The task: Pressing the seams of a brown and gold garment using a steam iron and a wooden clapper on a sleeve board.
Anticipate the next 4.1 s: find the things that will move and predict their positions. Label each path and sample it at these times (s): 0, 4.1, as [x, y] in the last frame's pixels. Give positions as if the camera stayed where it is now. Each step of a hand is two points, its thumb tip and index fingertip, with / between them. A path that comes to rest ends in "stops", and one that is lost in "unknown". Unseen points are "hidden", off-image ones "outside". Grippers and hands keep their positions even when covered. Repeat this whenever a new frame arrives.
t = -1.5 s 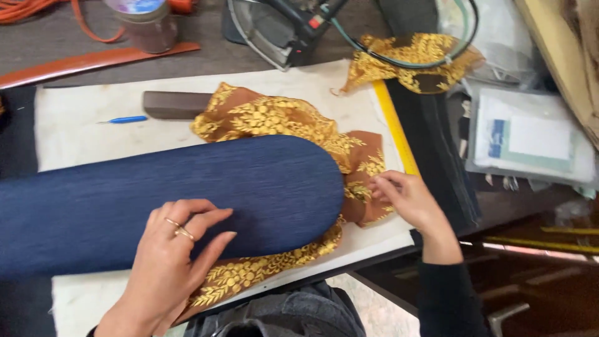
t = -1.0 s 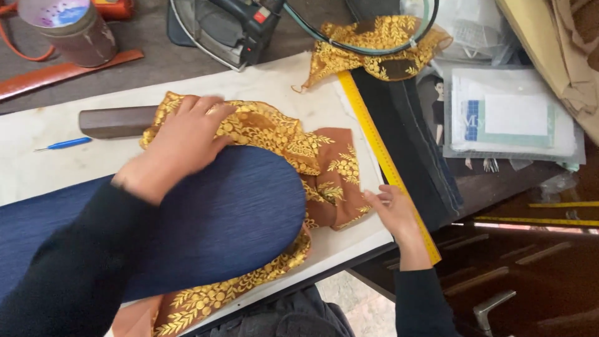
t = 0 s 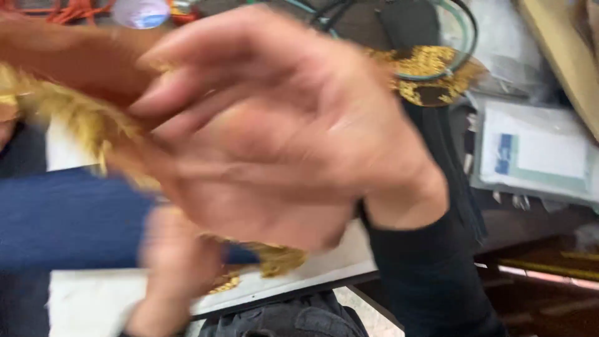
brown and gold embroidered garment: [140, 131] [126, 202]
left hand: [196, 216]/[199, 182] outside
right hand: [275, 112]/[232, 49] [328, 172]/[327, 176]

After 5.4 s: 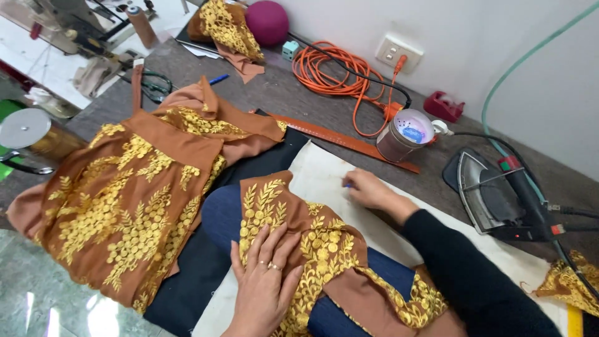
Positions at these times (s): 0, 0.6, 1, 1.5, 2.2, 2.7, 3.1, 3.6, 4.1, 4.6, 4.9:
brown and gold embroidered garment: [318, 248] [325, 261] stops
blue seam ripper: [347, 185] [409, 223] [439, 245] [497, 287] outside outside outside outside outside outside outside
left hand: [299, 265]/[300, 235] [297, 265]/[298, 232] [207, 198]/[214, 191] outside outside outside outside outside outside outside outside
right hand: [351, 189]/[344, 187] [409, 224]/[399, 227] [383, 217]/[377, 217] [500, 293]/[476, 286] outside outside outside outside outside outside outside

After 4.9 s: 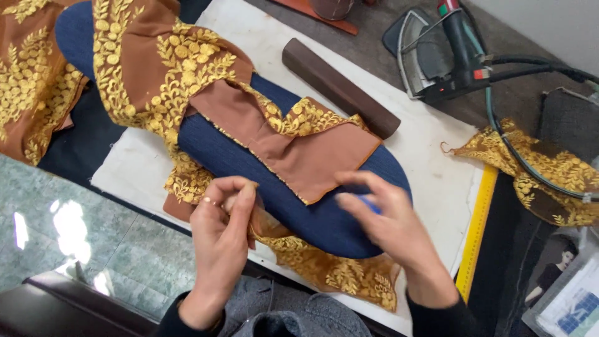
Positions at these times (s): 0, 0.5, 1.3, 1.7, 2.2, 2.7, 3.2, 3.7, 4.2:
brown and gold embroidered garment: [201, 94] [201, 94] [201, 94] [201, 94] [201, 94] [201, 94] [201, 94] [224, 90] [209, 95]
blue seam ripper: [367, 203] [472, 287] [581, 210] [551, 187] [476, 130] [303, 65] [236, 25] stops
gold lace scrap: [328, 267] [427, 280] [487, 240] [591, 263] outside outside outside stops
gold lace scrap: [533, 170] [533, 170] [564, 189] outside outside outside outside stops
left hand: [247, 187]/[253, 190] [408, 262]/[418, 235] [336, 239]/[340, 234] [512, 321]/[513, 195] outside outside [145, 17]/outside [246, 70]/[234, 83] [198, 61]/[196, 61]
right hand: [342, 198]/[335, 180] [448, 301]/[434, 278] [555, 199]/[553, 201] outside [485, 92]/[452, 97] [300, 69]/[298, 69] [291, 32]/[284, 47] [331, 128]/[325, 95] [288, 86]/[283, 82]

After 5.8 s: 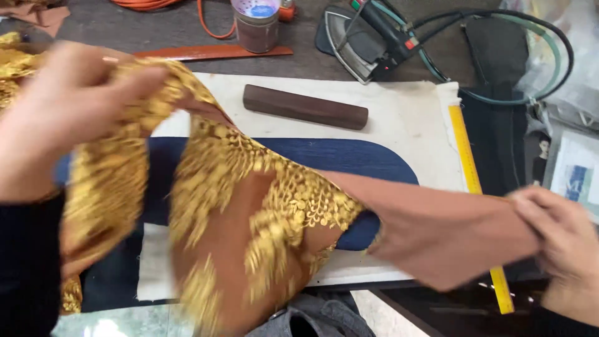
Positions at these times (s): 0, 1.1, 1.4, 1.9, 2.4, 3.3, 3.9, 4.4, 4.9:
brown and gold embroidered garment: [271, 211] [304, 135] [274, 190] [248, 188] [261, 180] [265, 181] [269, 178] [271, 179] [276, 174]
left hand: [158, 86]/[127, 117] [165, 205]/[154, 168] [168, 249]/[145, 232] [196, 154]/[178, 166] [262, 199]/[260, 174] [226, 146]/[210, 147] [369, 223]/[343, 169] [382, 200]/[379, 181] [364, 194]/[363, 191]
right hand: [516, 200]/[507, 206] [523, 262]/[513, 244] [448, 300]/[440, 298] [405, 250]/[400, 256] [397, 166]/[392, 149] [411, 244]/[415, 240] [418, 181]/[390, 160] [417, 214]/[408, 181] [459, 196]/[452, 189]

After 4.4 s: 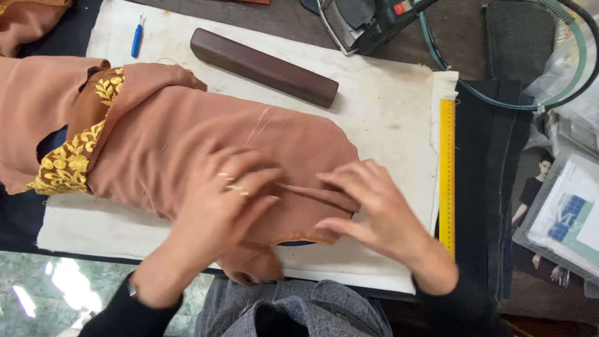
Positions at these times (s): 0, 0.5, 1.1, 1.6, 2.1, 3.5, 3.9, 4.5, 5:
brown and gold embroidered garment: [173, 145] [162, 135] [211, 203] [204, 216] [157, 236] [157, 178] [161, 150] [185, 168] [165, 124]
left hand: [276, 194]/[277, 170] [239, 182]/[243, 178] [278, 260]/[265, 219] [199, 262]/[213, 229] [140, 145]/[47, 147] outside [177, 128]/[207, 127] [258, 140]/[239, 137] [259, 130]/[262, 115]
right hand: [321, 219]/[322, 177] [363, 207]/[355, 197] [368, 195]/[366, 190] [389, 172]/[387, 168] [370, 228]/[367, 236] [337, 187]/[334, 190] [337, 192]/[335, 200] [341, 190]/[344, 205] [419, 77]/[417, 70]

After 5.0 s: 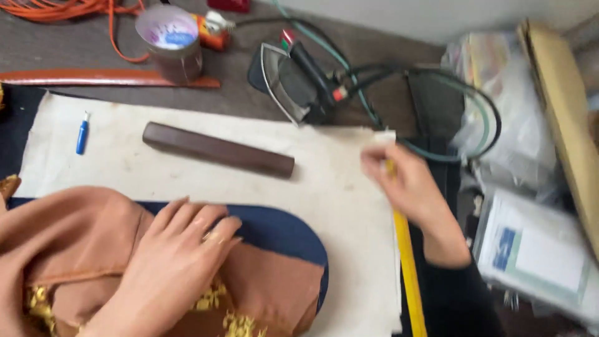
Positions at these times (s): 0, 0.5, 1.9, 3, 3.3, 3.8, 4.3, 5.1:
brown and gold embroidered garment: [131, 262] [109, 270] [104, 276] [81, 271] [81, 271] [59, 303] [87, 276] [16, 214]
steam iron: [301, 82] [299, 83] [279, 252] [325, 125] [306, 121] [290, 163] stops
left hand: [228, 241]/[229, 225] outside/[123, 314] [172, 290]/[184, 279] [161, 299]/[177, 282] [204, 299]/[213, 275] [213, 298]/[189, 285] [2, 226]/outside outside
right hand: [365, 163]/[362, 155] [291, 61]/[298, 73] [285, 255]/[315, 211] [313, 93]/[327, 105] [313, 105]/[327, 90] [275, 314]/[275, 304] [317, 214]/[316, 217] [280, 207]/[277, 209]

